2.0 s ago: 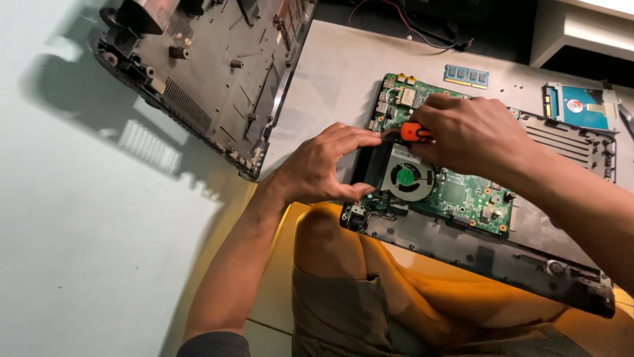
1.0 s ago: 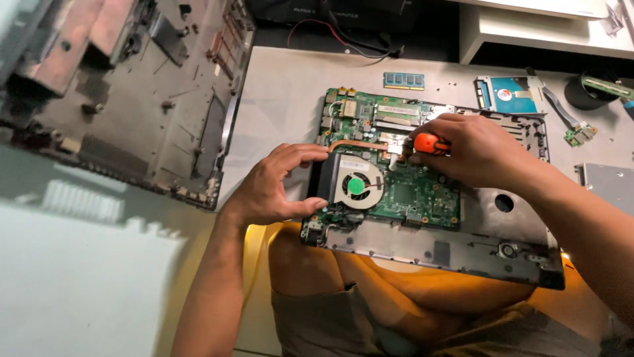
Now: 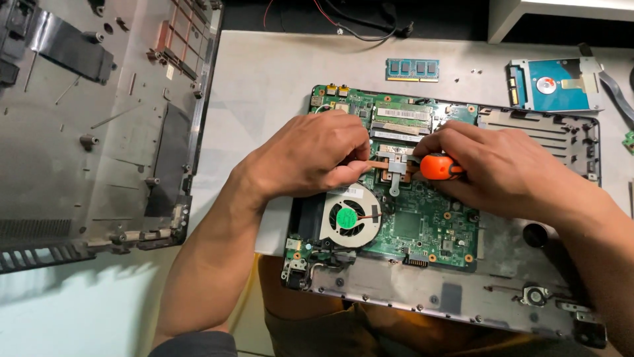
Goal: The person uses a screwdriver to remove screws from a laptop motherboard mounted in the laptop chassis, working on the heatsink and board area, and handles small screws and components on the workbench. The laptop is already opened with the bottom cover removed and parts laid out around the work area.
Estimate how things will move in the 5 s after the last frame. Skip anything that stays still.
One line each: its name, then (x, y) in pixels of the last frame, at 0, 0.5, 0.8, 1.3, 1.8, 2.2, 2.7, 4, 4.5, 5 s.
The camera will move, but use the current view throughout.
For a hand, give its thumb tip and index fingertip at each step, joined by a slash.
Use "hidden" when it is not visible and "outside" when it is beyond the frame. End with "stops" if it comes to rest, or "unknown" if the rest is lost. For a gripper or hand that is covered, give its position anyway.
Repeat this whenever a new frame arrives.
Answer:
orange and black screwdriver: (436, 167) (440, 168) (437, 169) (439, 168) (438, 172) (438, 178) (440, 188) (490, 135) (491, 147) (482, 160)
left hand: (359, 165)/(352, 161) (360, 167)/(354, 164) (363, 168)/(354, 163) (374, 191)/(376, 157) (348, 166)/(349, 157) (365, 177)/(369, 152) (366, 170)/(368, 161) (379, 170)/(380, 162) stops
right hand: (443, 181)/(428, 155) (448, 184)/(432, 157) (449, 185)/(430, 163) (454, 189)/(422, 156) (442, 190)/(432, 165) (451, 196)/(419, 165) (453, 202)/(419, 172) (476, 163)/(512, 77) (454, 187)/(499, 92) (472, 174)/(480, 130)

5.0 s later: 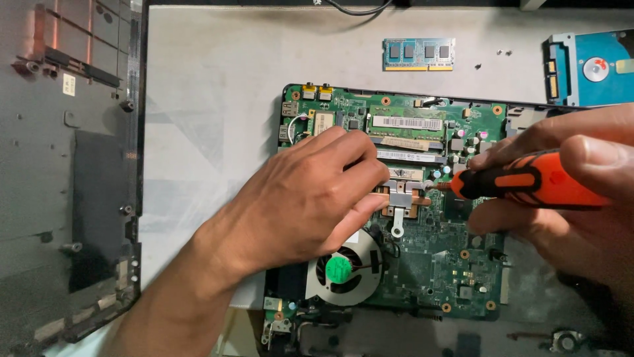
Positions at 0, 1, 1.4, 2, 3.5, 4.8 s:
orange and black screwdriver: (520, 181) (511, 175) (509, 180) (506, 178) (500, 179) (509, 185)
left hand: (379, 196)/(376, 181) (375, 193)/(366, 183) (376, 194)/(366, 181) (376, 193)/(367, 182) (355, 177)/(399, 191) (361, 199)/(396, 195)
right hand: (503, 197)/(522, 141) (476, 204)/(560, 136) (478, 204)/(558, 127) (476, 206)/(561, 132) (495, 203)/(551, 139) (489, 217)/(582, 139)

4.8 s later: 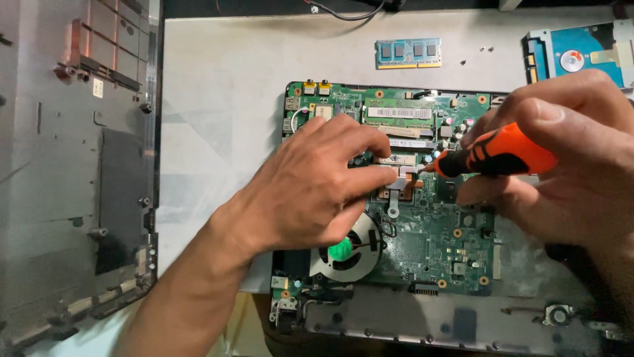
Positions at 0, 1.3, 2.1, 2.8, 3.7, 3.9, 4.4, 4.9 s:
orange and black screwdriver: (482, 157) (475, 139) (472, 146) (472, 153) (468, 155) (466, 161) (472, 151) (465, 150)
right hand: (470, 190)/(535, 106) (489, 163)/(518, 98) (483, 168)/(504, 92) (459, 194)/(503, 120) (466, 179)/(492, 124) (461, 185)/(485, 140) (461, 189)/(500, 106) (457, 166)/(489, 115)

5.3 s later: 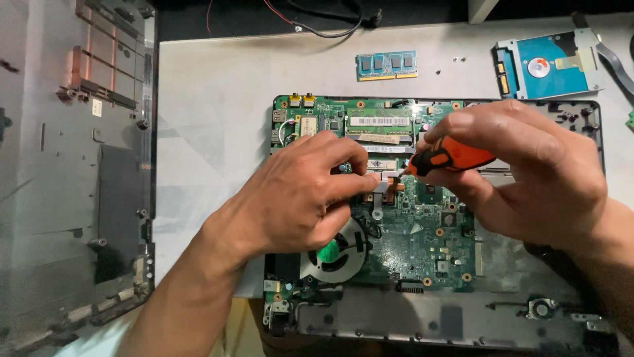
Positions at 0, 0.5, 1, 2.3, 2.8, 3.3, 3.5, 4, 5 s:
orange and black screwdriver: (442, 157) (458, 149) (411, 141) (341, 132) (344, 133) (335, 130) (336, 139) stops
left hand: (340, 199)/(372, 186) (340, 165)/(373, 143) (382, 178)/(391, 142) (355, 168)/(350, 125) (358, 171)/(337, 87) (360, 155)/(325, 91) (370, 175)/(342, 113) (370, 170)/(355, 124) (351, 161)/(341, 105)
right hand: (436, 174)/(461, 120) (445, 171)/(506, 104) (418, 183)/(477, 104) (417, 170)/(441, 89) (426, 167)/(488, 68) (446, 126)/(461, 64) (446, 129)/(456, 74) (442, 129)/(450, 81) (437, 139)/(445, 88)

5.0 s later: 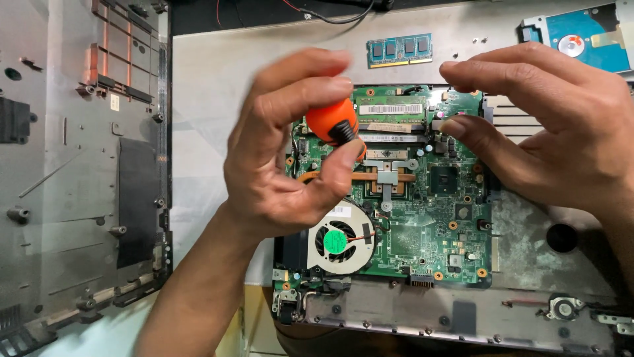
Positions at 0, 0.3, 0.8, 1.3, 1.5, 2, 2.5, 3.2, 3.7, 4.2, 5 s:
left hand: (353, 148)/(335, 90) (369, 156)/(346, 98) (362, 147)/(320, 98) (352, 144)/(324, 106) (342, 143)/(327, 99) (351, 146)/(322, 107) (361, 151)/(330, 113) (338, 151)/(325, 113) (333, 151)/(323, 107) (346, 147)/(335, 111) (369, 167)/(338, 118)
right hand: (447, 125)/(453, 72) (446, 121)/(454, 71) (453, 117)/(462, 64) (470, 98)/(481, 44) (470, 101)/(479, 46) (467, 101)/(474, 48) (466, 102)/(472, 51) (463, 106)/(471, 51) (463, 105)/(472, 55) (463, 112)/(469, 61) (459, 119)/(463, 69)

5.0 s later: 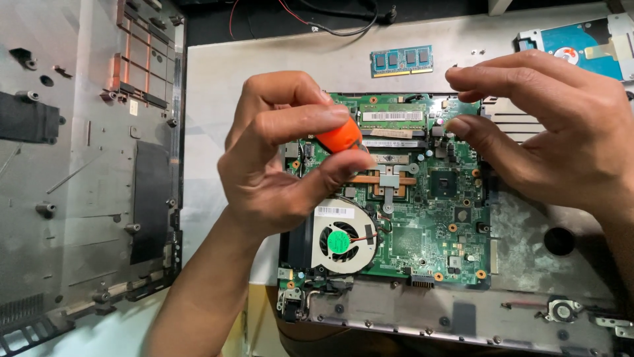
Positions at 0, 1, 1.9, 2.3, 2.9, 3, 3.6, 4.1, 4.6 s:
orange and black screwdriver: (343, 135) (340, 131) (346, 143) (347, 132) (350, 132) (347, 130) (352, 134) (345, 129) (356, 137)
left hand: (370, 169)/(340, 124) (362, 156)/(346, 125) (357, 182)/(346, 126) (337, 147)/(339, 111) (346, 144)/(344, 118) (361, 161)/(346, 116) (369, 162)/(351, 135) (366, 166)/(341, 125) (360, 166)/(344, 138)
right hand: (456, 127)/(457, 81) (456, 130)/(455, 81) (456, 129)/(453, 82) (456, 132)/(453, 83) (455, 132)/(451, 86) (455, 132)/(451, 86) (454, 131)/(449, 87) stops

